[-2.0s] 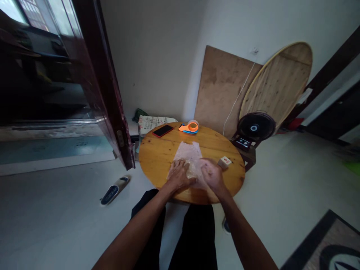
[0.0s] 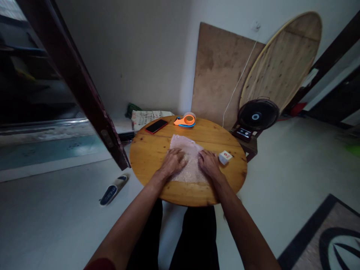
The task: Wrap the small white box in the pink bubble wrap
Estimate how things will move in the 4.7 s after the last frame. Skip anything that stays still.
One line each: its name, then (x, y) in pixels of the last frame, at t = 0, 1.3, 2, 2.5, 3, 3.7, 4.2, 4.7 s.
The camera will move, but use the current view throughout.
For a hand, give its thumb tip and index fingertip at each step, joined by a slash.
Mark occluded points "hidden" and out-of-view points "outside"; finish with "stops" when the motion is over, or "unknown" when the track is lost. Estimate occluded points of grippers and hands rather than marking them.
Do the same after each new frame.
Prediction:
small white box: (225, 157) (225, 157) (222, 154) (220, 151) (179, 164) (193, 154) (189, 156) (189, 156)
pink bubble wrap sheet: (189, 160) (191, 159) (189, 159) (188, 161) (182, 158) (185, 159) stops
left hand: (185, 161)/(186, 155) (189, 167)/(191, 157) (192, 176)/(194, 164) (192, 175)/(195, 164) (190, 172)/(191, 165) (181, 160)/(184, 157) (183, 158)/(183, 156) (184, 158)/(184, 156)
right hand: (201, 157)/(198, 155) (203, 156)/(200, 154) (216, 153)/(219, 145) (219, 150)/(224, 145) (181, 167)/(173, 158) (192, 157)/(192, 147) (190, 160)/(188, 150) (191, 161)/(187, 151)

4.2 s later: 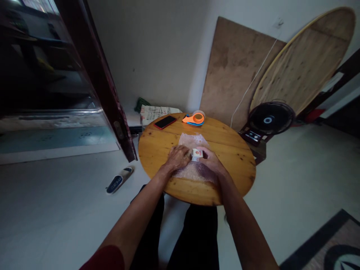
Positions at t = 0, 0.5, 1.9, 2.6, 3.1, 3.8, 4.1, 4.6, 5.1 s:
pink bubble wrap sheet: (193, 158) (192, 158) (194, 158) (197, 159) (199, 150) (198, 150) (199, 151) stops
left hand: (190, 156)/(190, 154) (191, 156)/(191, 154) (189, 155)/(190, 150) (192, 177)/(192, 177) (194, 152)/(194, 153) (194, 150)/(195, 143) (194, 151)/(195, 151) (192, 154)/(194, 154) (191, 154)/(193, 154)
right hand: (198, 159)/(196, 149) (198, 159)/(195, 149) (201, 155)/(199, 146) (210, 147)/(209, 142) (215, 143)/(204, 144) (205, 149)/(203, 150) (206, 151)/(204, 152) (205, 152)/(205, 154) (205, 153)/(203, 150)

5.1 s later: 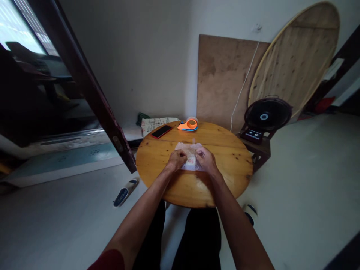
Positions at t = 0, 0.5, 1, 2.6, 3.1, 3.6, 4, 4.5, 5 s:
left hand: (184, 158)/(186, 158) (186, 158)/(187, 158) (178, 159)/(178, 160) (176, 161)/(170, 164) (176, 160)/(175, 161) (186, 157)/(184, 159) (190, 159)/(191, 161) (189, 164)/(193, 162) (189, 165)/(193, 163)
right hand: (197, 156)/(196, 153) (189, 160)/(188, 160) (189, 161)/(185, 159) (189, 160)/(186, 159) (189, 160)/(185, 159) (189, 160)/(187, 161) (192, 160)/(188, 155) (197, 156)/(192, 152) (202, 155)/(199, 153)

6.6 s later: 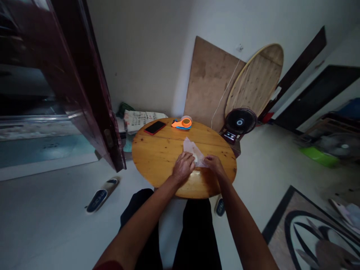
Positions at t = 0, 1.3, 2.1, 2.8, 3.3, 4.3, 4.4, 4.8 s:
left hand: (193, 162)/(196, 161) (193, 162)/(197, 159) (190, 163)/(193, 157) (193, 156)/(189, 158) (193, 157)/(190, 158) (191, 159)/(192, 156) (191, 159)/(194, 152) (192, 159)/(199, 153)

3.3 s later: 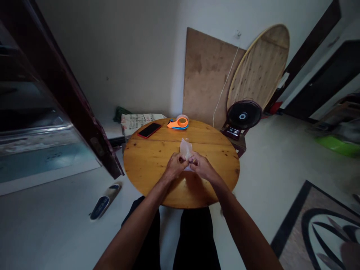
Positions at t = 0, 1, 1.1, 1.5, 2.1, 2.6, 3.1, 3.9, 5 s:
pink bubble wrap sheet: (186, 153) (188, 154) (188, 154) (188, 155) (187, 154) (188, 154) (186, 161) (189, 164) (188, 167)
left hand: (188, 160)/(185, 162) (186, 163)/(187, 159) (187, 162)/(189, 155) (187, 163)/(194, 156) (186, 163)/(191, 158) (186, 163)/(191, 156) (184, 161)/(178, 150) (182, 164)/(186, 159) (185, 166)/(186, 164)
right hand: (192, 164)/(187, 155) (192, 140)/(187, 135) (195, 143)/(193, 138) (188, 147)/(187, 148) (187, 149)/(188, 149) (188, 148)/(190, 147) (191, 158)/(188, 156) (192, 166)/(187, 165) (190, 167)/(188, 164)

